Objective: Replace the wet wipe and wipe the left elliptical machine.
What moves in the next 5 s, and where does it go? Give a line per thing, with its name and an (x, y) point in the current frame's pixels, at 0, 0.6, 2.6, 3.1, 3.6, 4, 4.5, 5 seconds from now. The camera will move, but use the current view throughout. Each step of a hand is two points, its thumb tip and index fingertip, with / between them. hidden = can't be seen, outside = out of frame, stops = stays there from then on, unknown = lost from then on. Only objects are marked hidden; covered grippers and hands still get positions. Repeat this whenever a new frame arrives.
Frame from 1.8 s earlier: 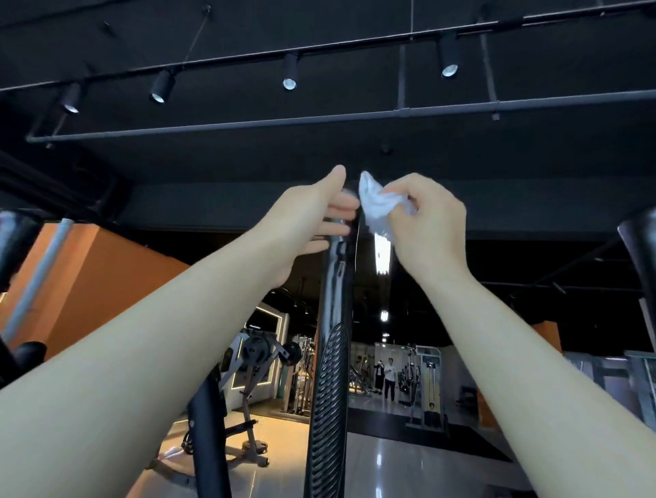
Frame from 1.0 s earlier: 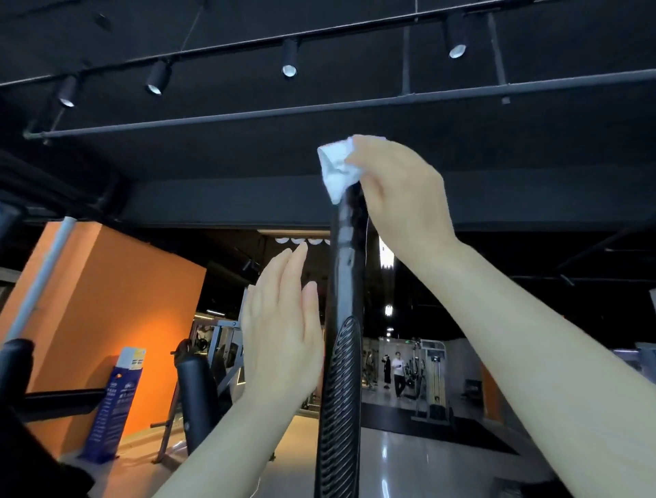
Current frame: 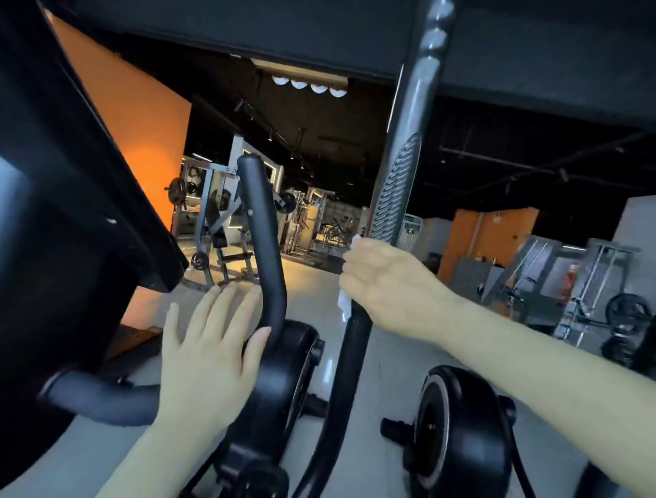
white wet wipe: (347, 287) (326, 390) (456, 18) (453, 65) (421, 206) (376, 295) (362, 329) (306, 491)
left hand: (253, 325)/(243, 290) (237, 365)/(232, 329) unknown
right hand: (357, 265)/(357, 280) (349, 374)/(345, 378) (450, 43)/outside (429, 109)/(440, 57) (414, 244)/(418, 201) (366, 344)/(369, 304) (352, 374)/(360, 335) outside/(309, 489)

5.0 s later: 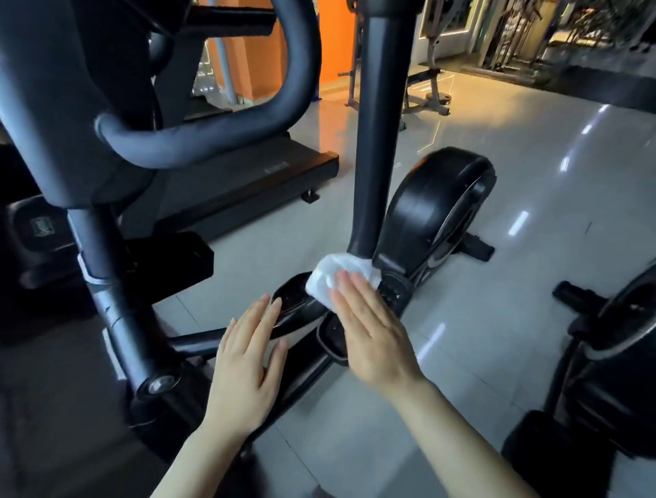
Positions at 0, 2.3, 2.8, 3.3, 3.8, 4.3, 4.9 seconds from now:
white wet wipe: (338, 276) (306, 276) (178, 330) (239, 337) (334, 261) (213, 331) (187, 332)
right hand: (355, 306)/(337, 274) (333, 274)/(307, 293) (203, 333)/(175, 346) (261, 327)/(250, 344) (361, 274)/(345, 267) (244, 350)/(229, 369) (221, 339)/(191, 359)

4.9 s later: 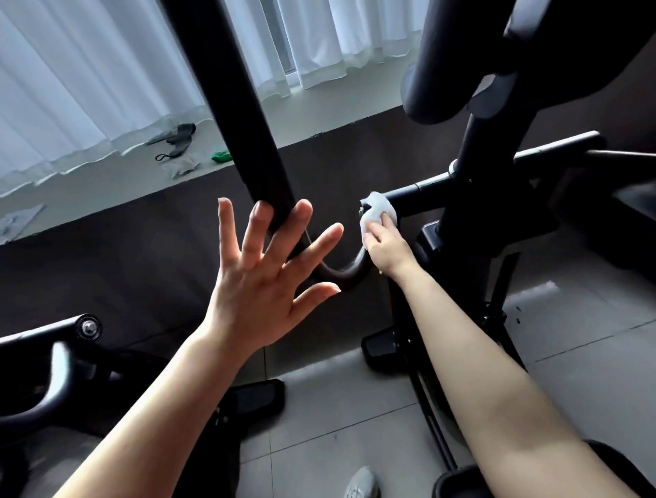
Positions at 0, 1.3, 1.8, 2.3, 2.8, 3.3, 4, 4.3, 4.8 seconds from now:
white wet wipe: (377, 213) (268, 188) (256, 181) (258, 219) (183, 41) outside hidden hidden hidden
left hand: (336, 279)/(332, 220) (222, 300)/(217, 248) (199, 285)/(190, 228) (189, 276)/(182, 212) (262, 221)/(161, 136) outside unknown
right hand: (365, 233)/(363, 221) (267, 212)/(304, 157) (270, 231)/(247, 167) (276, 239)/(247, 191) (212, 77)/outside outside unknown

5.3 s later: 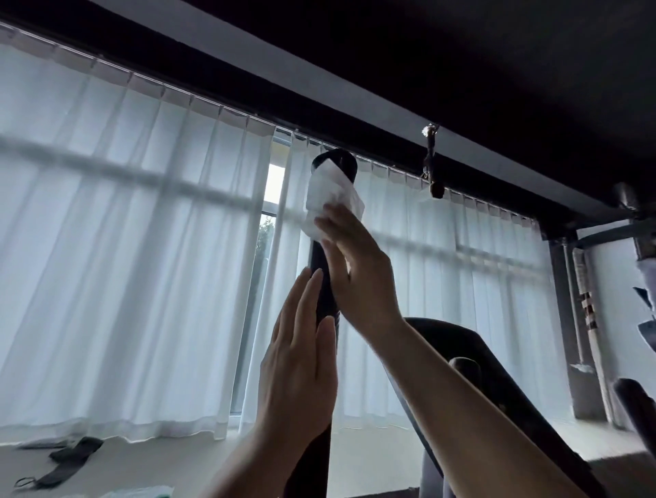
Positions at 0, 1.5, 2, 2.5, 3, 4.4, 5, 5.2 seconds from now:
white wet wipe: (332, 197) (353, 311) (345, 430) (317, 484) outside outside outside outside
left hand: (327, 317)/(318, 266) outside/(296, 434) outside/(288, 496) outside outside outside outside outside
right hand: (327, 239)/(317, 224) (332, 345)/(337, 307) (322, 468)/(317, 416) outside/(328, 461) outside outside outside outside

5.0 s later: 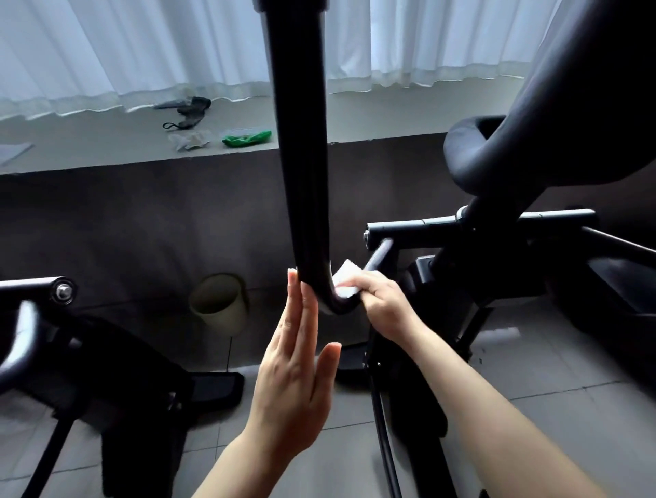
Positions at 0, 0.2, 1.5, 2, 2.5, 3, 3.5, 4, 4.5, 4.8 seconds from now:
white wet wipe: (347, 277) (341, 291) (380, 245) (336, 277) (314, 225) (286, 194) (302, 283) (300, 210) (306, 337) outside
left hand: (335, 340)/(306, 279) (333, 338)/(306, 277) (319, 350)/(302, 292) (320, 358)/(302, 294) (264, 322)/(267, 278) (227, 304)/(246, 269) (233, 292)/(244, 267) (257, 300)/(254, 276) (266, 365)/(269, 345) outside/(332, 485)
right hand: (361, 293)/(333, 288) (336, 292)/(311, 282) (393, 269)/(369, 251) (337, 291)/(315, 263) (314, 252)/(333, 198) (274, 220)/(291, 164) (319, 314)/(334, 304) (311, 256)/(308, 228) (288, 358)/(288, 353) outside/(318, 484)

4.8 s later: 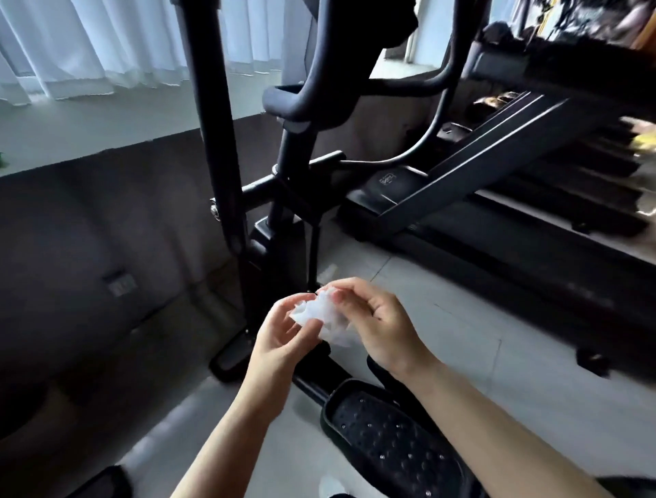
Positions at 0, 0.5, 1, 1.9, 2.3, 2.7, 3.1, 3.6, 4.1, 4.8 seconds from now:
white wet wipe: (323, 312) (469, 400) outside hidden hidden hidden hidden outside outside outside
left hand: (325, 324)/(320, 300) (469, 368)/(463, 363) outside unknown
right hand: (331, 289)/(317, 294) (499, 393)/(493, 384) outside unknown

